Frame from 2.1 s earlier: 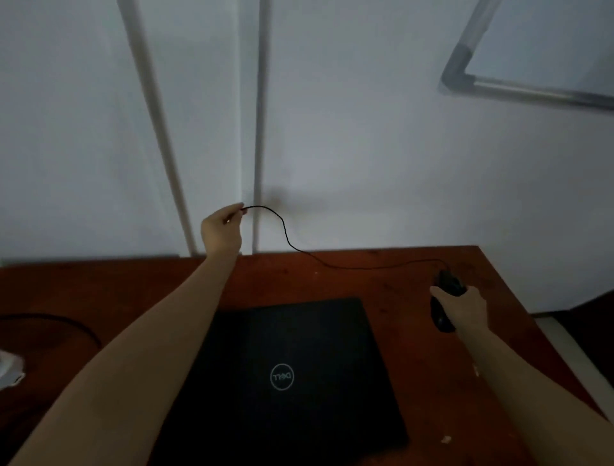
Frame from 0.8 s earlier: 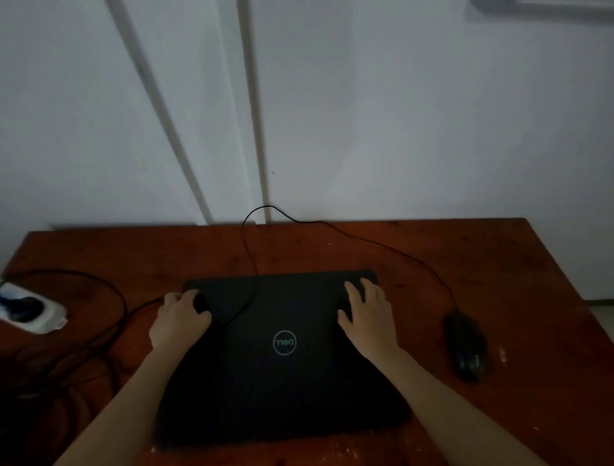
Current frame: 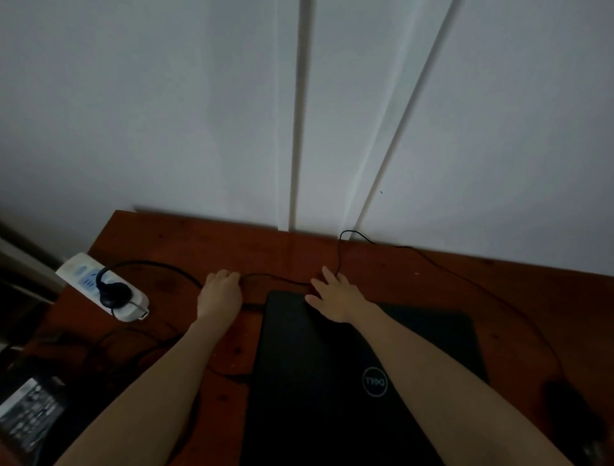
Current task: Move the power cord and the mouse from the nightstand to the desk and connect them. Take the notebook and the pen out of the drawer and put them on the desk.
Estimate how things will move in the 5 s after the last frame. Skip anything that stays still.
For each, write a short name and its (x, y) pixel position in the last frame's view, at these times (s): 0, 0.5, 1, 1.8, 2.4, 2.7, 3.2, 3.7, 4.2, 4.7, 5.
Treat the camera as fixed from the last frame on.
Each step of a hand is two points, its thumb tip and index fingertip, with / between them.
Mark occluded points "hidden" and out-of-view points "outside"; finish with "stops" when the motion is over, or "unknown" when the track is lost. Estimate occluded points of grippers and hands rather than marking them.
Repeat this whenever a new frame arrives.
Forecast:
left hand: (233, 280)/(236, 277) (257, 312)/(245, 285) (281, 463)/(243, 412) unknown
right hand: (306, 295)/(311, 276) (348, 327)/(342, 299) (446, 441)/(426, 379) unknown

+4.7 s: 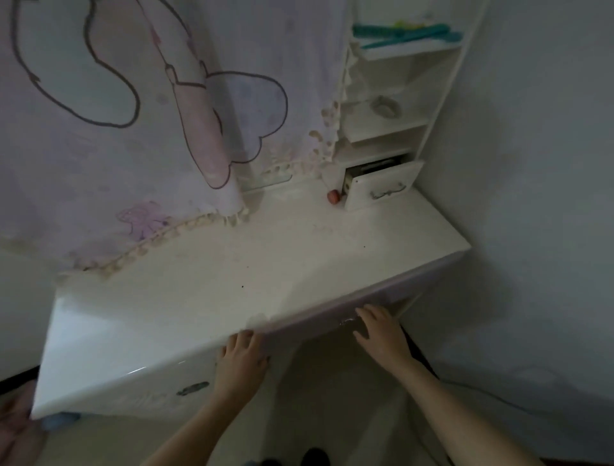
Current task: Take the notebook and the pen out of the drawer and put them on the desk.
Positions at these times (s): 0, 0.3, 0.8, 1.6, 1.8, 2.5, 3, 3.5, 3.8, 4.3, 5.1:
wide drawer with lilac front: (350, 312) (350, 312) (349, 309) (355, 314) (360, 327) (366, 333) (366, 332) (366, 333) (366, 337) (367, 343) (367, 343)
clear pen with black cap: hidden hidden hidden hidden (343, 325) (343, 325) (343, 325) (343, 325) (343, 325) (346, 341) (358, 355)
left hand: (264, 356)/(261, 339) (271, 352)/(269, 338) (271, 339)/(264, 337) (278, 357)/(274, 349) (292, 384)/(287, 380) (296, 404)/(291, 408) (299, 407)/(294, 413) (303, 412)/(297, 415) (314, 394)/(296, 411) (305, 346)/(300, 337) (301, 365)/(302, 365)
right hand: (353, 326)/(355, 302) (364, 334)/(358, 309) (369, 321)/(358, 300) (381, 331)/(369, 316) (394, 358)/(385, 342) (402, 374)/(391, 358) (405, 381)/(394, 362) (411, 387)/(396, 368) (375, 360)/(375, 350) (347, 330)/(337, 324) (356, 352)/(354, 352)

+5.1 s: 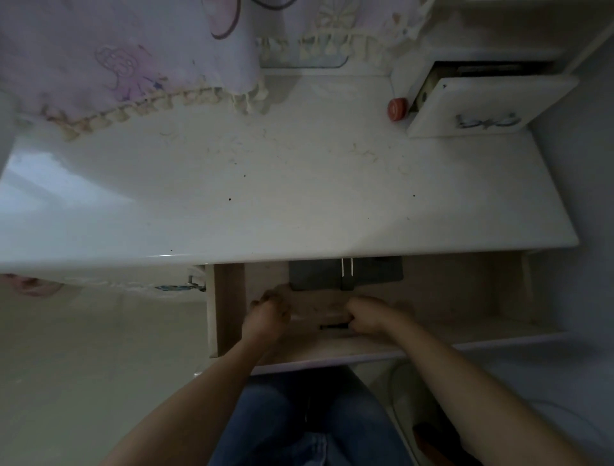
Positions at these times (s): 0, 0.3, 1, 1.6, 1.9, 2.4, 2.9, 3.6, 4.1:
clear pen with black cap: (352, 325) (376, 196) (377, 205) stops
gray ring-bound notebook: (345, 271) (345, 271) (343, 277) (345, 299) (357, 318) (403, 262) (205, 207) (215, 194) (213, 196)
left hand: (282, 311)/(285, 310) (280, 306)/(281, 307) (294, 286)/(291, 280) (305, 309)/(291, 304) (312, 337)/(299, 324) (340, 275)/(318, 266) (154, 232)/(142, 237) (167, 228)/(143, 196) (282, 333)/(285, 328)
right hand: (350, 322)/(349, 319) (372, 191)/(373, 189) (380, 275)/(392, 261) (380, 294)/(389, 295) (398, 317)/(409, 315) (466, 274)/(470, 268) (250, 222)/(263, 196) (280, 217)/(309, 182) (421, 344)/(446, 323)

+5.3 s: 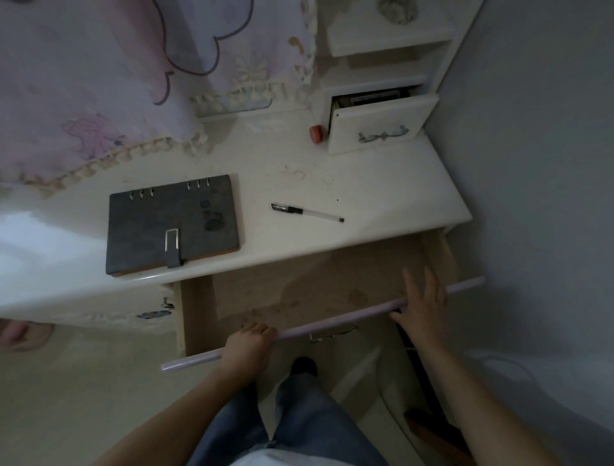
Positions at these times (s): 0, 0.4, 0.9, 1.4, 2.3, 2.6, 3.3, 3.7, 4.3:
wide drawer with lilac front: (321, 298) (318, 292) (315, 273) (313, 264) (281, 265) stops
clear pen with black cap: (307, 212) (307, 212) (307, 212) (307, 212) (302, 222) (271, 212) (229, 263) (219, 263) (176, 258)
gray ring-bound notebook: (172, 225) (172, 225) (172, 225) (172, 225) (181, 226) (187, 232) (192, 239) (180, 243) (143, 228)
left hand: (267, 374)/(270, 358) (264, 340)/(268, 338) (263, 281)/(243, 230) (261, 264)/(244, 218) (143, 233)/(122, 201) (122, 198)/(111, 170) (137, 217)/(138, 198) (128, 230)/(122, 222) (77, 223)/(92, 194)
right hand: (389, 322)/(405, 277) (389, 319)/(402, 271) (373, 258)/(389, 215) (369, 250)/(381, 221) (300, 219)/(302, 214) (261, 210)/(264, 212) (226, 248)/(229, 246) (218, 243)/(217, 243) (157, 233)/(173, 228)

